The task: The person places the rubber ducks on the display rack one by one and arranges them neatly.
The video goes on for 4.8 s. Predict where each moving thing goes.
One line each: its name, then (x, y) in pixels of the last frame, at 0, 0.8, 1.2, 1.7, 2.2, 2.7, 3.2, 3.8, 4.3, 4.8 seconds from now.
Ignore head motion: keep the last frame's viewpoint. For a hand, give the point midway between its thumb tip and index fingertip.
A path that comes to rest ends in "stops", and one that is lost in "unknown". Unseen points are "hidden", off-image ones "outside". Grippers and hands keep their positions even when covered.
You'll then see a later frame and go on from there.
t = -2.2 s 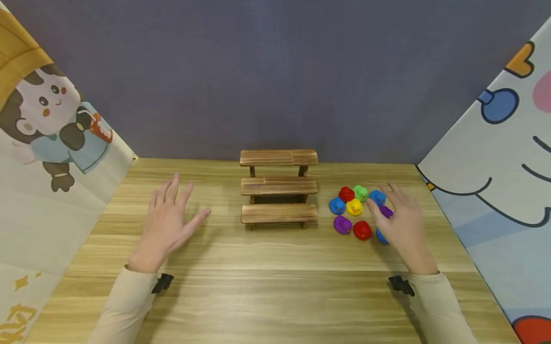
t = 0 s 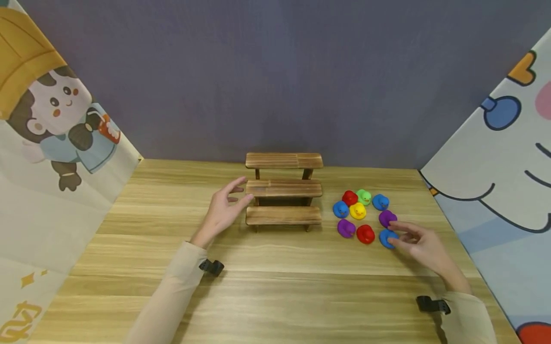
blue rubber duck: (388, 238) (388, 239) (387, 234) (381, 223) (372, 213) (362, 202) (346, 194) (330, 181) (316, 175) (304, 165)
right hand: (394, 233) (396, 238) (395, 233) (389, 221) (379, 210) (368, 201) (353, 192) (335, 178) (321, 172) (309, 161)

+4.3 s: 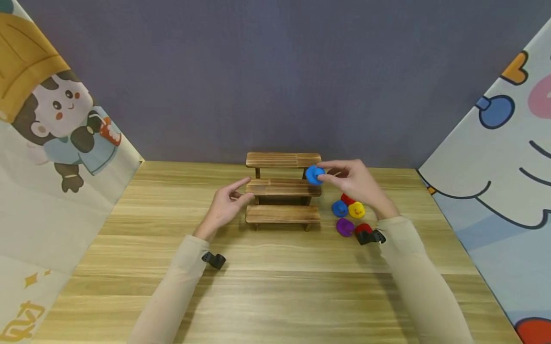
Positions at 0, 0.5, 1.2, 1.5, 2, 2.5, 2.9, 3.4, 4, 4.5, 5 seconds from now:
blue rubber duck: (315, 175) (303, 165) (279, 160) (273, 157) (263, 157) stops
right hand: (320, 172) (308, 161) (281, 154) (274, 151) (263, 150) (263, 151) (265, 151) (281, 151) (306, 156) (332, 167) (342, 178)

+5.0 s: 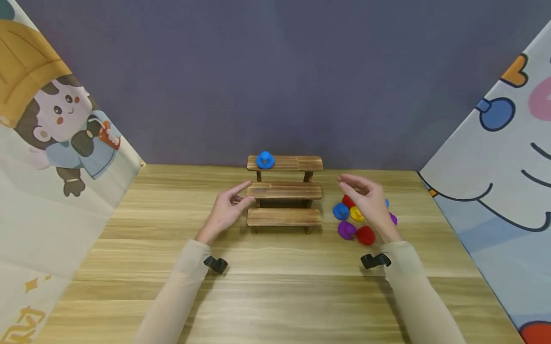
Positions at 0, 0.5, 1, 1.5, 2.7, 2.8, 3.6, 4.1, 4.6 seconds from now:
purple rubber duck: (393, 219) (393, 219) (393, 219) (393, 219) (387, 220) (387, 220) (389, 222) (387, 218) (382, 211)
right hand: (344, 181) (361, 192) (383, 201) (400, 213) (395, 219) (395, 219) (396, 218) (395, 214) (390, 207)

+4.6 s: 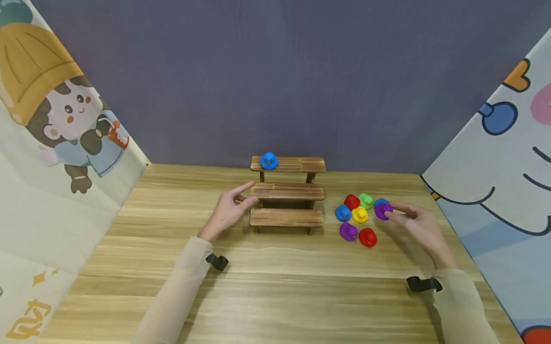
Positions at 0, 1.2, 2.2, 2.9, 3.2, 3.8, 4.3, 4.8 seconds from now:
purple rubber duck: (383, 211) (363, 194) (344, 185) (332, 179) (328, 177) (318, 171) (310, 169) (298, 159)
right hand: (392, 209) (371, 192) (351, 183) (338, 178) (333, 175) (324, 168) (315, 167) (302, 155)

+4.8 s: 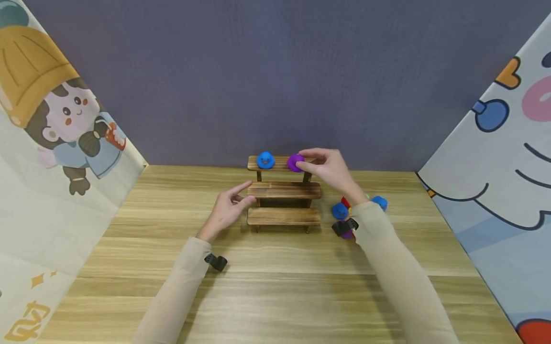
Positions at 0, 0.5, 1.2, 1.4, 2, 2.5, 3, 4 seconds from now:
purple rubber duck: (295, 162) (287, 161) stops
right hand: (300, 159) (290, 157) (286, 156) (285, 156) (291, 156) (305, 159) (327, 162) (371, 177)

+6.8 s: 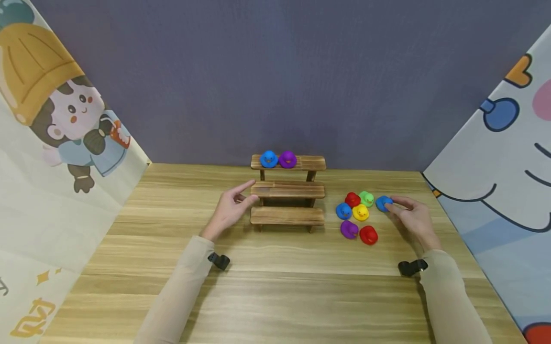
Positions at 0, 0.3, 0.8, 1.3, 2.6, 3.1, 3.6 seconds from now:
blue rubber duck: (384, 204) (385, 202) (381, 197) (374, 189) (353, 175) (342, 168) (329, 163)
right hand: (392, 201) (393, 199) (390, 194) (384, 187) (363, 173) (350, 165) (336, 159)

